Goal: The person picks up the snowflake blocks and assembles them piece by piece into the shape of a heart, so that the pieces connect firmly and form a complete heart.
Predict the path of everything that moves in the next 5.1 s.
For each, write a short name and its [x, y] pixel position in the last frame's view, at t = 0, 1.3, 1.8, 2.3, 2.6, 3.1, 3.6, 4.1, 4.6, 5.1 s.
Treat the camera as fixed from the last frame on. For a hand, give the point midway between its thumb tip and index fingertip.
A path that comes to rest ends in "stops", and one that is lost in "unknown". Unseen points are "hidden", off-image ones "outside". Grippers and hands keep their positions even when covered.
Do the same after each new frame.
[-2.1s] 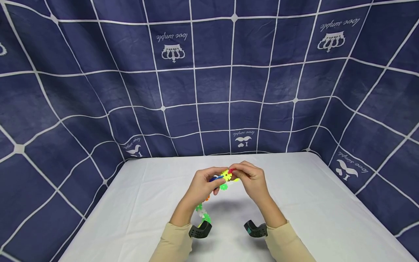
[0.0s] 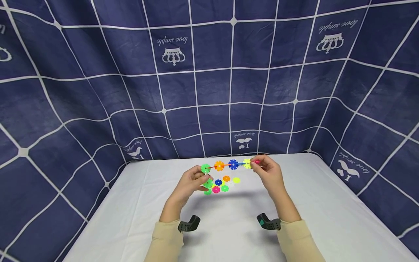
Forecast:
multicolored snowflake block assembly: [219, 167] [226, 175] [230, 175] [237, 170] [239, 169] [240, 169] [240, 169] [240, 174] stops
magenta snowflake block: [256, 162] [232, 202] [243, 206] [246, 204] [248, 203] [250, 203] [249, 204] [233, 207] stops
green snowflake block: [208, 192] [208, 192] [208, 192] [208, 192] [208, 192] [208, 191] [208, 195] [208, 191] [210, 174] [217, 171]
left hand: [207, 177] [217, 177] [219, 178] [210, 178] [209, 184] [209, 192] [207, 196] [207, 195] [211, 178] [217, 173]
right hand: [250, 163] [222, 175] [222, 178] [229, 171] stops

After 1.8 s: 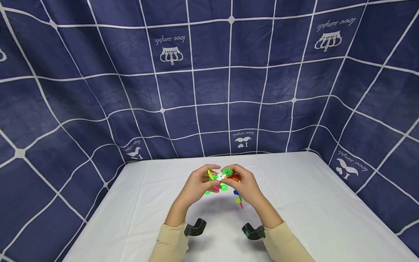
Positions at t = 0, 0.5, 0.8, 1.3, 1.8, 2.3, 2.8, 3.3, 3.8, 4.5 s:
multicolored snowflake block assembly: [228, 175] [236, 170] [238, 168] [239, 168] [238, 168] [239, 173] [240, 173] [241, 174] stops
magenta snowflake block: [242, 205] [244, 203] [247, 202] [248, 202] [248, 203] [232, 206] [232, 208] [232, 209] [233, 209] [252, 206]
green snowflake block: [208, 192] [208, 192] [208, 192] [207, 191] [207, 194] [207, 190] [209, 173] [216, 171] stops
left hand: [218, 177] [209, 178] [208, 184] [208, 191] [206, 195] [206, 195] [210, 178] [216, 173] [221, 174] [217, 171]
right hand: [221, 178] [228, 171] [231, 170] [231, 170] [230, 170] [229, 171] [229, 168] [229, 170] [226, 171] [224, 178]

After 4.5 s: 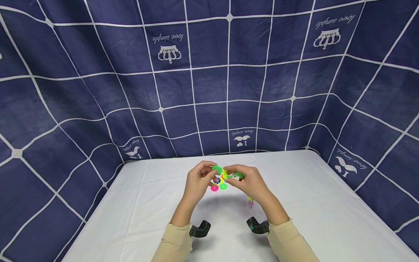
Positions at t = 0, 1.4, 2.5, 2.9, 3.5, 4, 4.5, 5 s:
magenta snowflake block: [251, 205] hidden [243, 209] [241, 212] stops
green snowflake block: [217, 170] [220, 172] [228, 162] stops
pink snowflake block: [215, 188] [215, 188] [215, 188] [214, 188] [212, 193] [211, 190] [209, 174] [211, 169]
left hand: [216, 171] [219, 173] [212, 184] [213, 188] [212, 194] [212, 194] [211, 175] [214, 169]
right hand: [223, 177] [222, 180] [227, 167] stops

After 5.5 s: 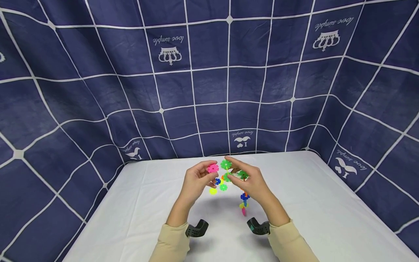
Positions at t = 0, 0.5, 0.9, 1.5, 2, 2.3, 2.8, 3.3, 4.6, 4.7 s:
left hand: [216, 170] [217, 171] [218, 171] [218, 170] [213, 169] [211, 175] [212, 186] [211, 192] [209, 196] [209, 192]

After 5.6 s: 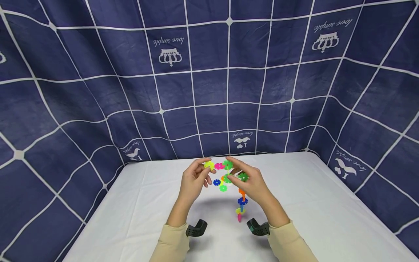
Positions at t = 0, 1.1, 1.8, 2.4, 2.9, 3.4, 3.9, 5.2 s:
multicolored snowflake block assembly: [243, 177] [242, 178] [233, 179] [230, 179] [231, 177] stops
magenta snowflake block: [239, 218] [241, 217] [239, 213] [229, 216] stops
green snowflake block: [228, 165] [230, 167] [233, 167] [233, 167] [234, 169] [234, 169] [230, 166] [238, 165]
pink snowflake block: [219, 166] [222, 168] [224, 167] [224, 167] [225, 171] [225, 171] [222, 168] [230, 164]
yellow snowflake block: [209, 165] [213, 167] [215, 167] [215, 167] [216, 169] [216, 170] [213, 167] [222, 161]
left hand: [209, 165] [212, 168] [216, 168] [216, 167] [218, 172] [218, 172] [214, 169] [214, 183]

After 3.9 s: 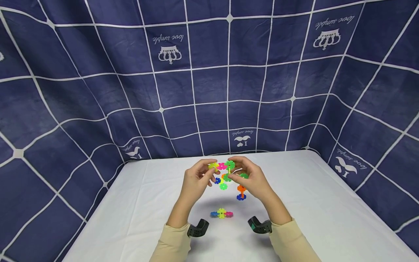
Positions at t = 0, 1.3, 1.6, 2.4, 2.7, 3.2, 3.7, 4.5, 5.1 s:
green snowflake block: [230, 165] [238, 164] [240, 164] [239, 164] [238, 165] stops
pink snowflake block: [222, 167] [230, 163] [232, 162] [231, 163] [230, 164] [231, 164] [232, 164] [230, 168] [231, 169]
yellow snowflake block: [213, 166] [222, 160] [224, 160] [224, 161] [223, 163] [223, 163] [224, 162] [222, 168] [224, 169]
dark blue snowflake block: [217, 180] [217, 180] [217, 179] [216, 181] [215, 182] [215, 172] [215, 167] stops
left hand: [214, 168] [214, 181] [216, 179] [215, 185] [212, 183] [211, 172] [211, 166] [211, 165] [215, 169]

